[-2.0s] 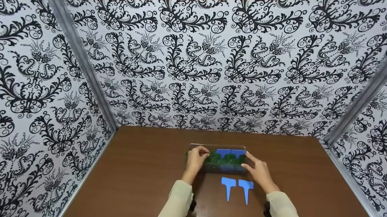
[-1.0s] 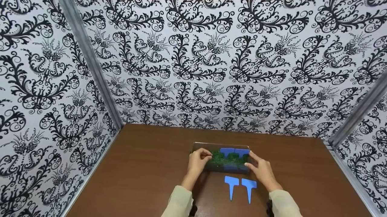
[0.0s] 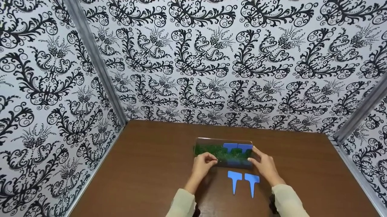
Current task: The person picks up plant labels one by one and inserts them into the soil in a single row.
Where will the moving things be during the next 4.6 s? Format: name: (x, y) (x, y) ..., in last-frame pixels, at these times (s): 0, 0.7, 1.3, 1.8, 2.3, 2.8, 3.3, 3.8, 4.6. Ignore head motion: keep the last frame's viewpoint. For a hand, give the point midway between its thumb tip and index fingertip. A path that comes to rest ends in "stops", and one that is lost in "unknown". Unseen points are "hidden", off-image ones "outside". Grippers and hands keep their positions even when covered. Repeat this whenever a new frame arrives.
left hand: (218, 162) (223, 171) (226, 178) (230, 182) (232, 182) (233, 187) stops

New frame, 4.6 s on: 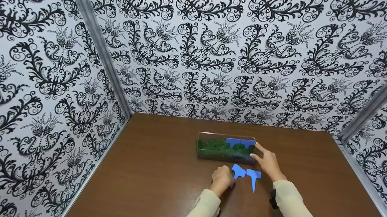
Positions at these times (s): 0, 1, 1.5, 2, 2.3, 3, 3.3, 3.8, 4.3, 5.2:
blue T-shaped plant label: (238, 172) (235, 168) (231, 168) (228, 166) (226, 165) (225, 162) (223, 160) (223, 155) (222, 149) (221, 140)
left hand: (233, 182) (233, 180) (230, 178) (227, 176) (226, 176) (224, 172) (223, 169) (222, 164) (221, 158) (221, 149)

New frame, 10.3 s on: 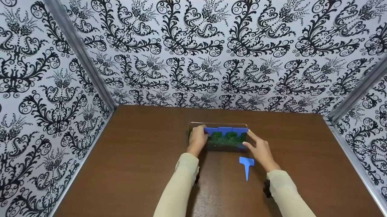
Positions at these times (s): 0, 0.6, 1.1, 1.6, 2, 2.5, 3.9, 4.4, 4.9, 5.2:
left hand: (209, 134) (209, 134) (209, 133) (210, 133) (209, 130) (206, 129) stops

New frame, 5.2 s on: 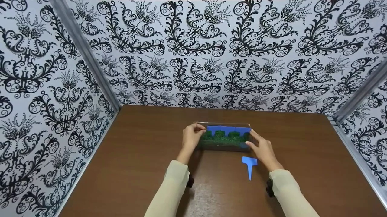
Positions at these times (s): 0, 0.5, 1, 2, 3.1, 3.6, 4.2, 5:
left hand: (206, 131) (213, 135) (218, 140) (224, 150) (237, 162) (244, 172) (248, 174) (249, 170)

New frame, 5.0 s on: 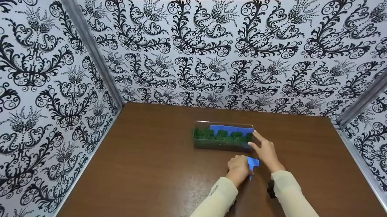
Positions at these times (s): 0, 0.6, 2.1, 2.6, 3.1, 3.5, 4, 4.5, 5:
blue T-shaped plant label: (252, 164) (253, 164) (252, 162) (246, 157) (241, 155) (240, 153) (235, 149) (231, 147) (227, 143)
left hand: (251, 171) (248, 173) (246, 174) (243, 167) (239, 164) (239, 162) (234, 159) (231, 156) (227, 150)

